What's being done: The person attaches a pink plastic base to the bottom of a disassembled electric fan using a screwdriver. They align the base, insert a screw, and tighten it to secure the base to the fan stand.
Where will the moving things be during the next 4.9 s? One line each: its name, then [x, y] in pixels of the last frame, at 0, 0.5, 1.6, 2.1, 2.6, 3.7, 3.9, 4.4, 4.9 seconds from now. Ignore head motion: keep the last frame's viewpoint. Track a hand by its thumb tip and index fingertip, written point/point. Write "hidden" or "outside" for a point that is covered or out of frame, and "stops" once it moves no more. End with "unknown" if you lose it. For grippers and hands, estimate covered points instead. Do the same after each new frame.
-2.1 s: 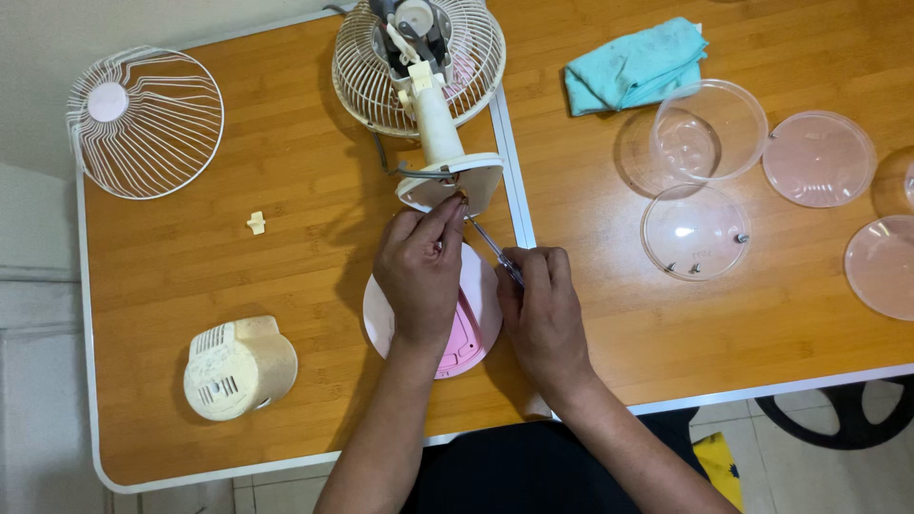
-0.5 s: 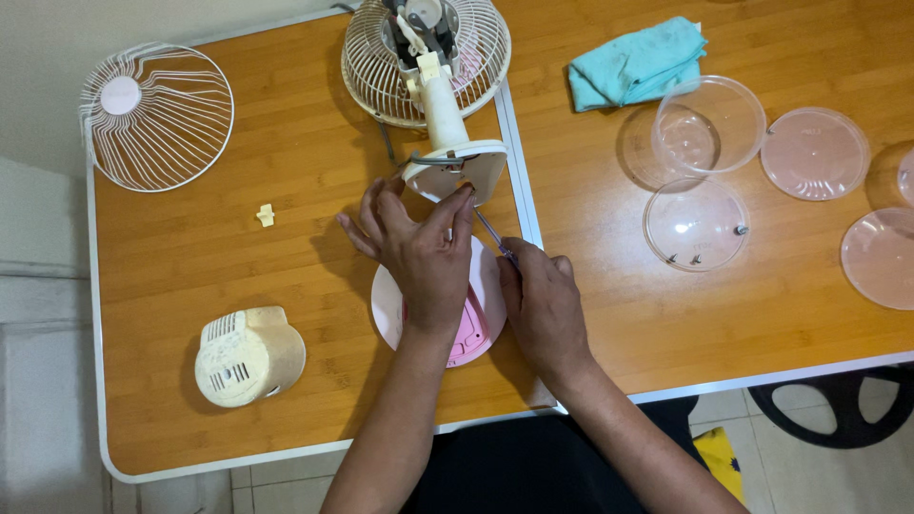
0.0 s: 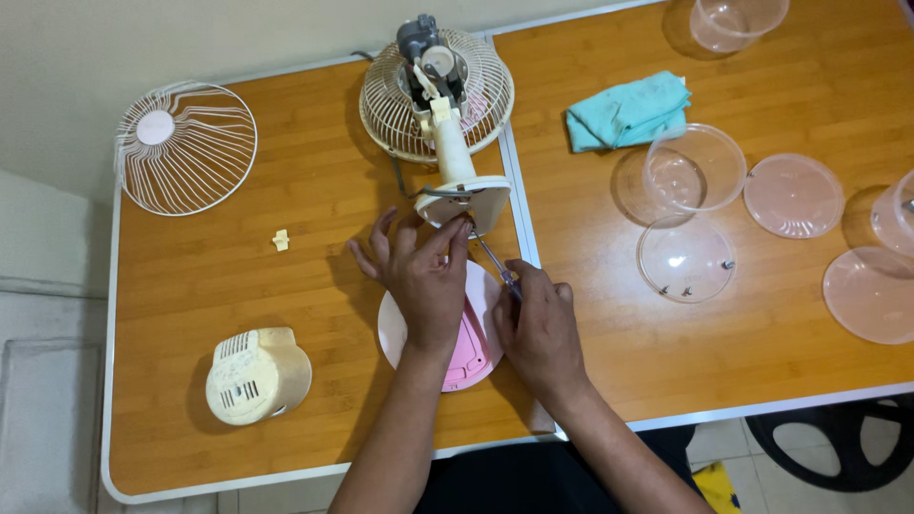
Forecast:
right hand: [503, 296]/[512, 265] [502, 290]/[511, 278] [503, 286]/[513, 272] [501, 295]/[510, 278] [503, 288]/[515, 272] [514, 295]/[530, 280] [510, 298]/[527, 289] [515, 286]/[530, 268] [516, 290]/[535, 284]

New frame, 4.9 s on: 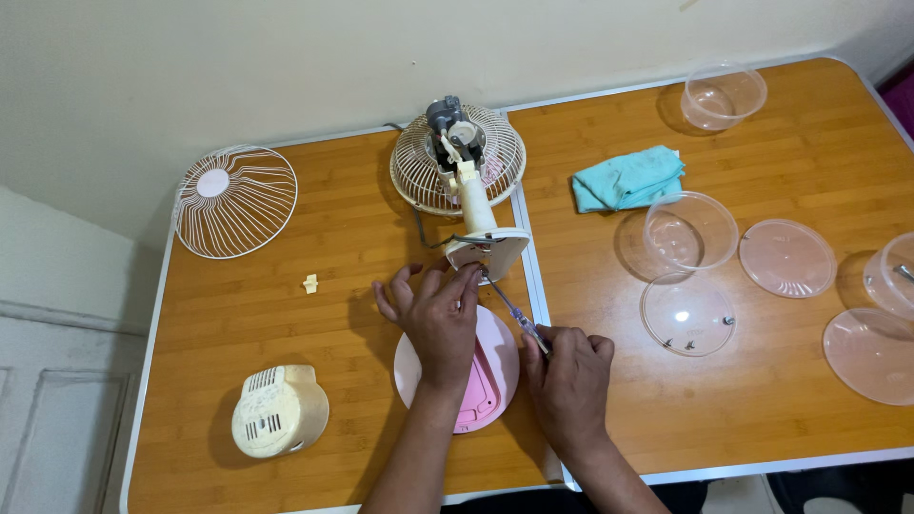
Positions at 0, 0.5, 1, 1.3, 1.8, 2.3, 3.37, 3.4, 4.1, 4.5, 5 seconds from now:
left hand: [480, 276]/[476, 271] [479, 277]/[475, 271] [478, 276]/[474, 270] [478, 276]/[474, 270] [479, 281]/[481, 266] [475, 281]/[477, 268] [475, 281]/[473, 274] [475, 282]/[474, 274] [473, 284]/[473, 275] [477, 284]/[473, 275] [491, 287]/[442, 276]
right hand: [525, 339]/[543, 334] [516, 347]/[528, 337] [517, 345]/[533, 333] [509, 343]/[531, 342] [515, 346]/[530, 336] [514, 347]/[528, 335] [508, 346]/[521, 336] [507, 346]/[521, 336] [516, 348]/[525, 326] [513, 351]/[522, 334] [508, 354]/[517, 337]

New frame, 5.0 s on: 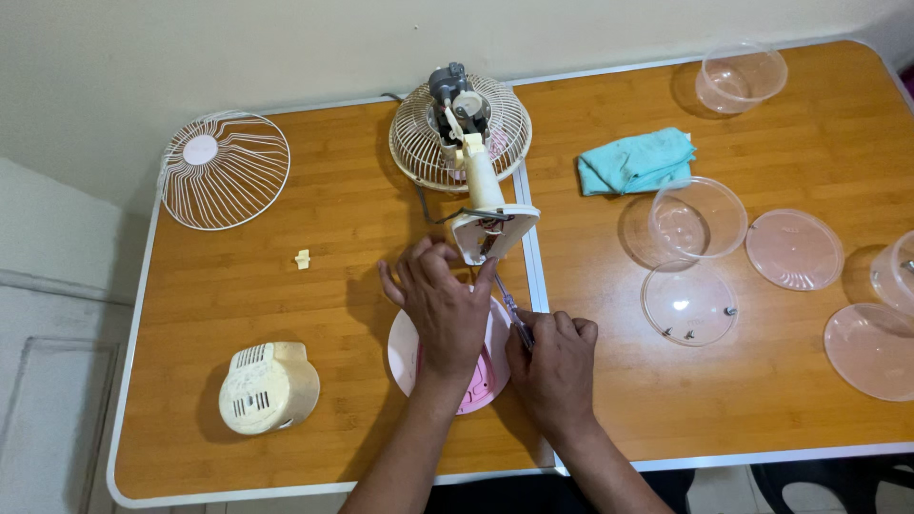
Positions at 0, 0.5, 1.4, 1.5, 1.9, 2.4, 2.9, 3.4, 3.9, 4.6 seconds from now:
left hand: [497, 263]/[448, 250] [503, 246]/[443, 216] [492, 242]/[452, 222] [493, 242]/[452, 223] [491, 244]/[454, 226] [494, 245]/[458, 232] [478, 267]/[435, 228] [483, 268]/[446, 220] [497, 254]/[447, 220] [494, 249]/[449, 218]

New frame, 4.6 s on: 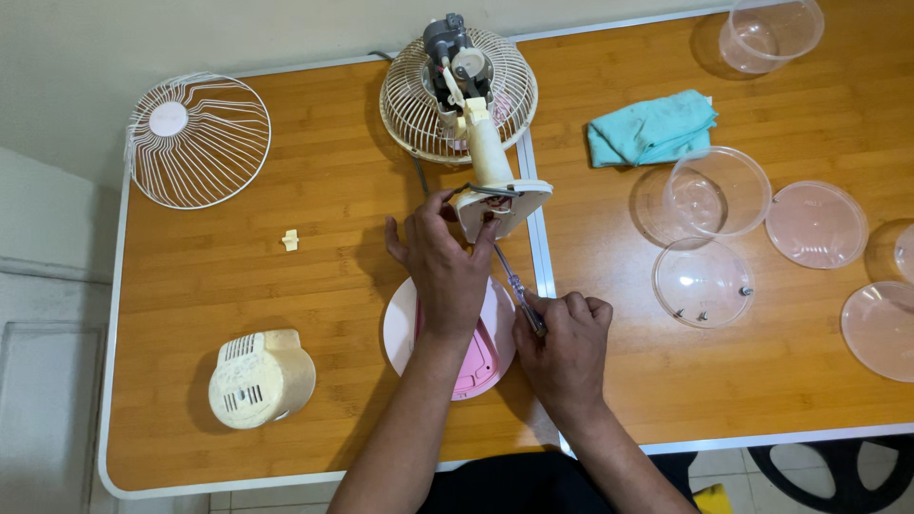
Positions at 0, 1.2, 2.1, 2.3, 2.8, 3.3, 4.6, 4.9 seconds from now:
left hand: [498, 224]/[450, 191] [497, 223]/[458, 190] [497, 220]/[457, 189] [486, 221]/[455, 190] [484, 222]/[456, 188] [503, 224]/[458, 192] [514, 301]/[520, 271] [511, 298]/[516, 270]
right hand: [514, 315]/[527, 295] [515, 309]/[530, 295] [528, 306]/[540, 292] [525, 307]/[541, 295] [533, 304]/[549, 288] [532, 313]/[546, 301] [516, 308]/[530, 296] [514, 309]/[528, 298]

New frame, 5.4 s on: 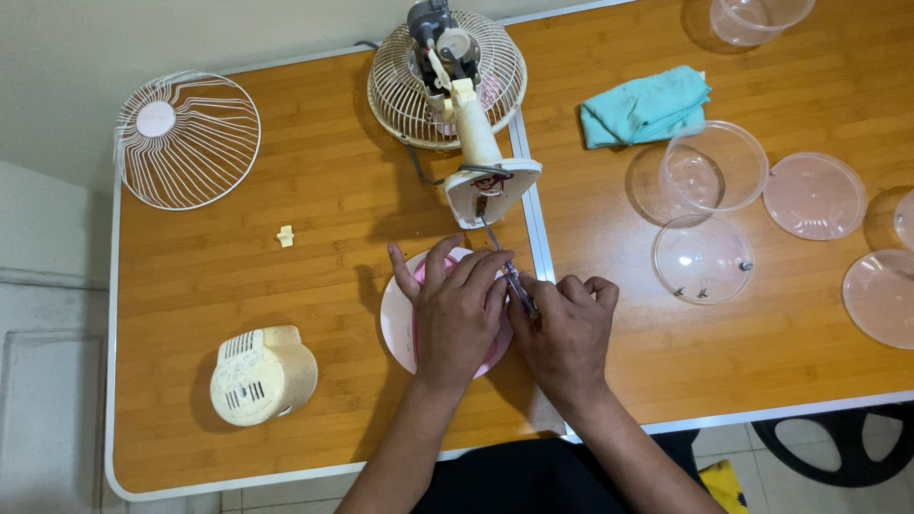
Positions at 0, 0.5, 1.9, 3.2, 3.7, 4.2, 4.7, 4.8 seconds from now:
left hand: [508, 279]/[507, 254] [507, 281]/[507, 258] [508, 284]/[504, 262] [508, 278]/[504, 260] [463, 252]/[423, 193] [448, 259]/[450, 188] [450, 271]/[455, 189] [451, 273]/[458, 188]

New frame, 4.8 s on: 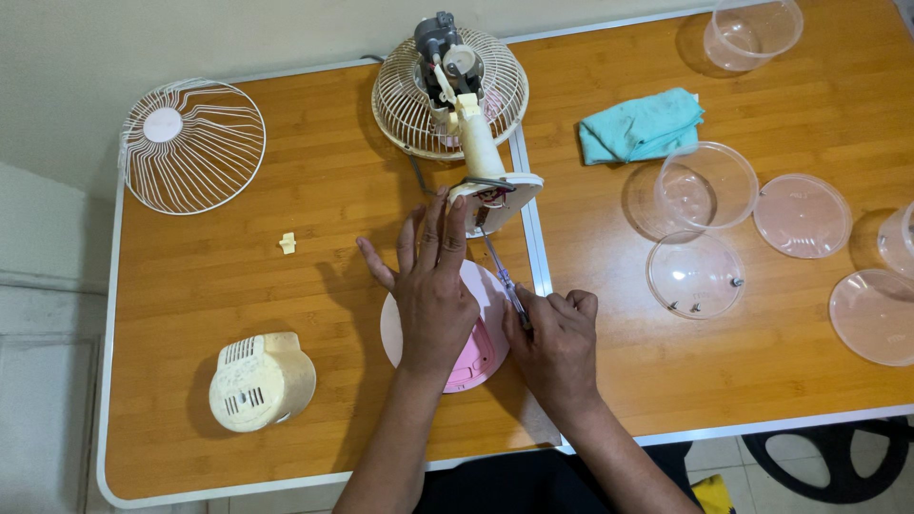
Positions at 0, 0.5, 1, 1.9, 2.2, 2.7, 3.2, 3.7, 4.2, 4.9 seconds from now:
clear-handled screwdriver: [503, 274] [513, 274] [562, 288] stops
round pink plastic fan base: [447, 326] [447, 326] [447, 326] [443, 325] [449, 326] [485, 324] [493, 320] [488, 321] [487, 317] [492, 246]
left hand: [451, 280]/[461, 197] [447, 270]/[451, 196] [415, 357]/[412, 312] [411, 392]/[411, 336] [409, 384]/[416, 347] [449, 383]/[451, 350] [457, 383]/[449, 333] [418, 344]/[451, 296] [444, 370]/[457, 344] [435, 261]/[423, 222]
right hand: [505, 305]/[516, 291] [519, 306]/[530, 288] [586, 308]/[590, 292] [522, 354]/[482, 321] [515, 358]/[484, 320] [524, 386]/[524, 329] [536, 381]/[542, 319] [557, 349]/[532, 309] [545, 366]/[522, 335] [556, 254]/[551, 223]

